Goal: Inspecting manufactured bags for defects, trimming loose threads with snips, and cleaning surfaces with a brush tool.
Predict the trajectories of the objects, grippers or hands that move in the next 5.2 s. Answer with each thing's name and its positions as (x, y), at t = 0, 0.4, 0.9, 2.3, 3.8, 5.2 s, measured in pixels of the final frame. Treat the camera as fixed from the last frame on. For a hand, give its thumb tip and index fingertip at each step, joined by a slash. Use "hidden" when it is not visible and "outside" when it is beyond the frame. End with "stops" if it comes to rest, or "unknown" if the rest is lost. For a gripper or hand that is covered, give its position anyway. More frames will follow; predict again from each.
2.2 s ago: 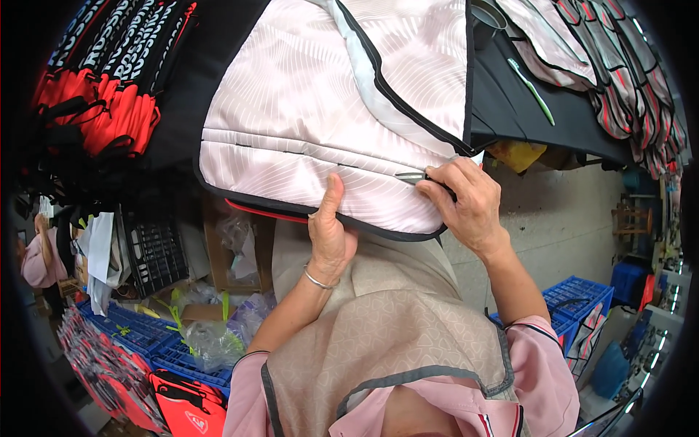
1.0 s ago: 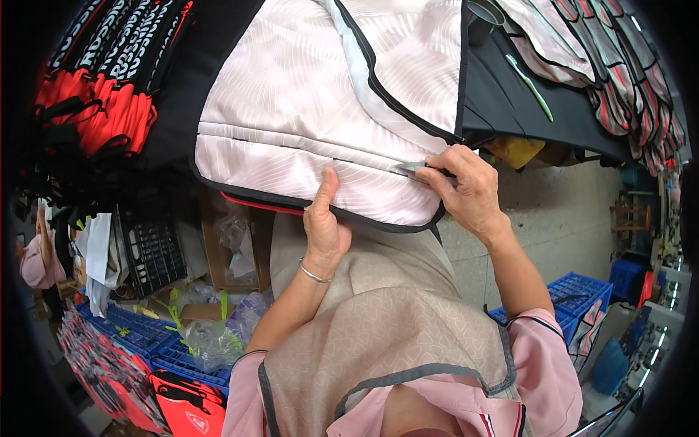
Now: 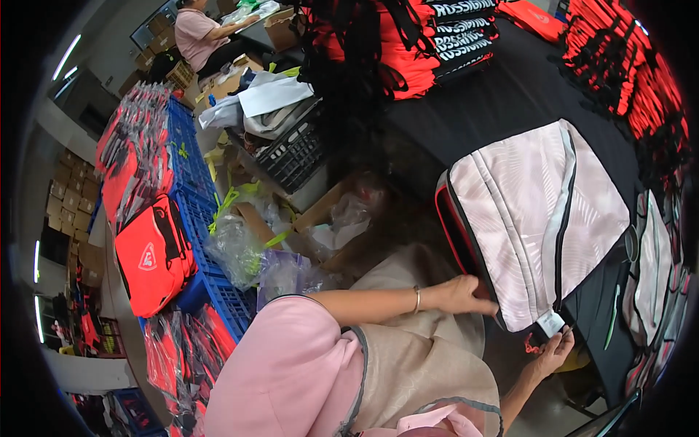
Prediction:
pale pink inside-out bag with black trim: (533, 219) (530, 222) (530, 222) (541, 225) (512, 233) (499, 232)
thread snips with orange cord: (552, 339) (554, 351) (537, 360) (560, 359) (611, 277) (611, 277)
green and white toothbrush: (613, 317) (613, 317) (613, 317) (613, 317) (639, 255) (635, 282)
left hand: (493, 307)/(478, 304) (474, 382)/(474, 375) (451, 401)/(448, 390) (479, 288)/(501, 289) (493, 214)/(502, 200) (494, 149)/(478, 121)
right hand: (562, 330)/(562, 325) (560, 342)/(553, 346) (542, 347)/(540, 348) (562, 344)/(553, 350) (640, 269)/(641, 268) (633, 294)/(638, 286)

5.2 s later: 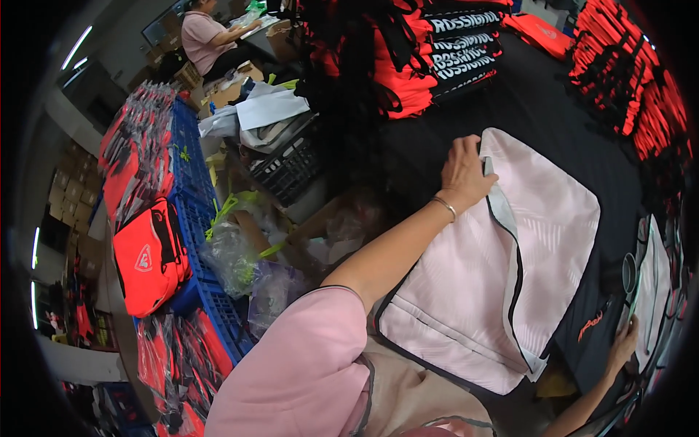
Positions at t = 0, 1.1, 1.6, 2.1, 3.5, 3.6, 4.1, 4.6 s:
pale pink inside-out bag with black trim: (497, 260) (499, 252) (498, 255) (490, 260) (484, 257) (480, 260) (471, 267) (475, 266)
green and white toothbrush: (632, 311) (494, 181) (512, 203) (513, 225) (494, 325) (494, 318) (506, 345) (513, 346)
left hand: (497, 176)/(482, 146) (466, 192)/(471, 177) (463, 195)/(468, 183) (460, 193)/(463, 183) (472, 239)/(472, 245) (469, 242)/(477, 247) (449, 296)/(458, 297) (446, 295)/(456, 296)
right hand: (629, 323)/(635, 315) (508, 201)/(508, 195) (525, 230)/(524, 220) (518, 259)/(521, 252) (494, 350)/(496, 344) (495, 346)/(497, 339) (508, 371)/(510, 359) (519, 367)/(521, 359)

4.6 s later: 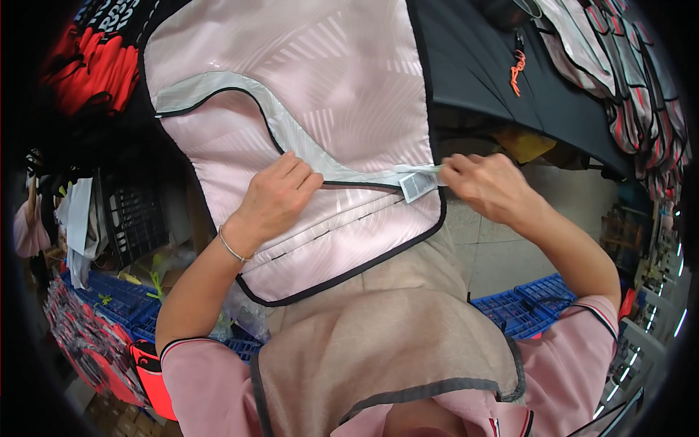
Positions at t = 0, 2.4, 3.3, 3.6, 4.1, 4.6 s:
pale pink inside-out bag with black trim: (306, 131) (229, 31) (282, 43) (282, 43) (282, 43) (290, 37)
green and white toothbrush: (430, 169) (536, 106) (497, 74) (501, 62) (478, 70) outside
left hand: (303, 189)/(314, 180) (199, 159)/(206, 149) (314, 374)/(319, 367) (316, 365)/(319, 368) (319, 355)/(320, 355) (355, 153)/(360, 134)
right hand: (463, 181)/(458, 171) (522, 124)/(517, 117) (485, 93)/(483, 88) (488, 85)/(485, 81) (467, 91)/(464, 89) (416, 23)/(413, 16)

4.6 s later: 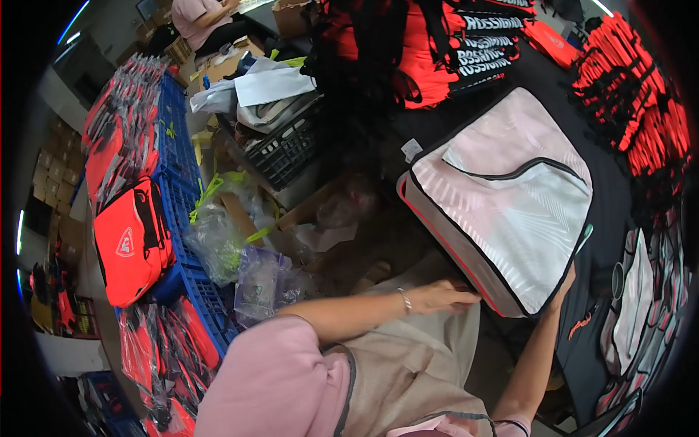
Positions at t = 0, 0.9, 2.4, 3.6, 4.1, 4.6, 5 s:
pale pink inside-out bag with black trim: (502, 199) (453, 213) (443, 260) (471, 263) (475, 267) (471, 266) (466, 273)
green and white toothbrush: (581, 245) (526, 212) (621, 310) (615, 299) (617, 301) (595, 244) (517, 219)
left hand: (476, 299)/(480, 291) (364, 247)/(375, 244) (368, 174)/(370, 171) (407, 204)/(409, 200) (414, 205)/(416, 201) (483, 168)/(481, 137) (495, 172)/(493, 150)
right hand: (559, 256)/(560, 250) (524, 229)/(533, 219) (621, 323)/(622, 323) (616, 310)/(618, 308) (613, 311)/(615, 309) (595, 265)/(594, 258) (513, 241)/(517, 225)

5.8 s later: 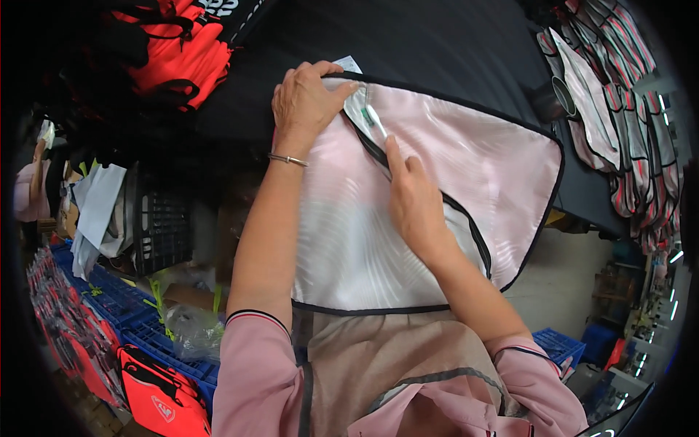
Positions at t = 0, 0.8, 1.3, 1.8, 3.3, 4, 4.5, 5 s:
pale pink inside-out bag with black trim: (410, 194) (392, 198) (405, 212) (401, 208) (397, 209) (394, 207) (402, 214) (407, 219)
green and white toothbrush: (381, 131) (412, 204) (427, 219) (444, 209) (460, 229) (480, 270) (486, 290) (484, 274)
left hand: (353, 87)/(334, 72) (363, 174)/(366, 172) (343, 185)/(345, 190) (327, 185)/(333, 190) (407, 242)/(424, 221) (370, 250)/(387, 245) (395, 272)/(405, 270) (431, 314)/(438, 281)
right hand: (403, 178)/(394, 139) (457, 216)/(433, 195) (463, 235)/(437, 215) (472, 223)/(449, 202) (471, 243)/(449, 221) (471, 290)/(457, 263) (473, 303)/(461, 278) (469, 291)/(461, 263)

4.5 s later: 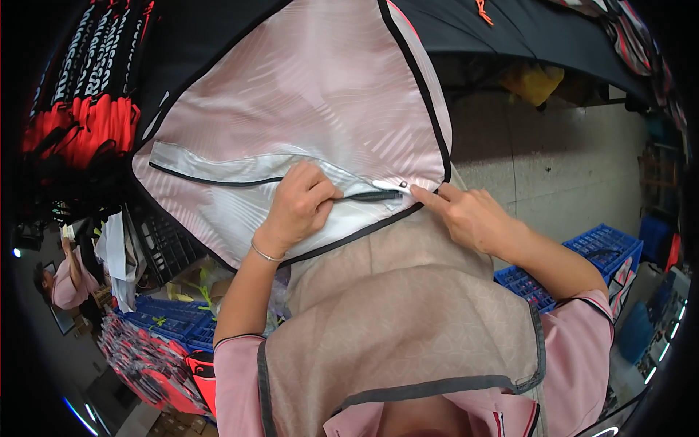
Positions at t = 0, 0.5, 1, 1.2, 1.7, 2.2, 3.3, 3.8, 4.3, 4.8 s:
pale pink inside-out bag with black trim: (306, 137) (307, 139) (305, 142) (299, 143) (304, 144) (299, 127) (291, 134) (241, 175) (209, 159) (153, 8)
green and white toothbrush: (404, 189) (395, 168) (390, 181) (407, 204) (406, 201) (419, 200) (541, 13) stops
left hand: (328, 198)/(334, 193) (386, 236)/(380, 194) (368, 223)/(373, 211) (367, 221)/(370, 218) (366, 213)/(369, 214) (362, 213)/(362, 215) (189, 200)/(211, 184) (170, 208)/(197, 180) (209, 183)/(218, 179) (321, 177)/(322, 172)
right hand: (447, 211)/(413, 182) (436, 196)/(408, 164) (425, 216)/(407, 181) (444, 239)/(418, 203) (441, 230)/(417, 201) (455, 219)/(435, 194) outside (153, 213)/(175, 175) unknown

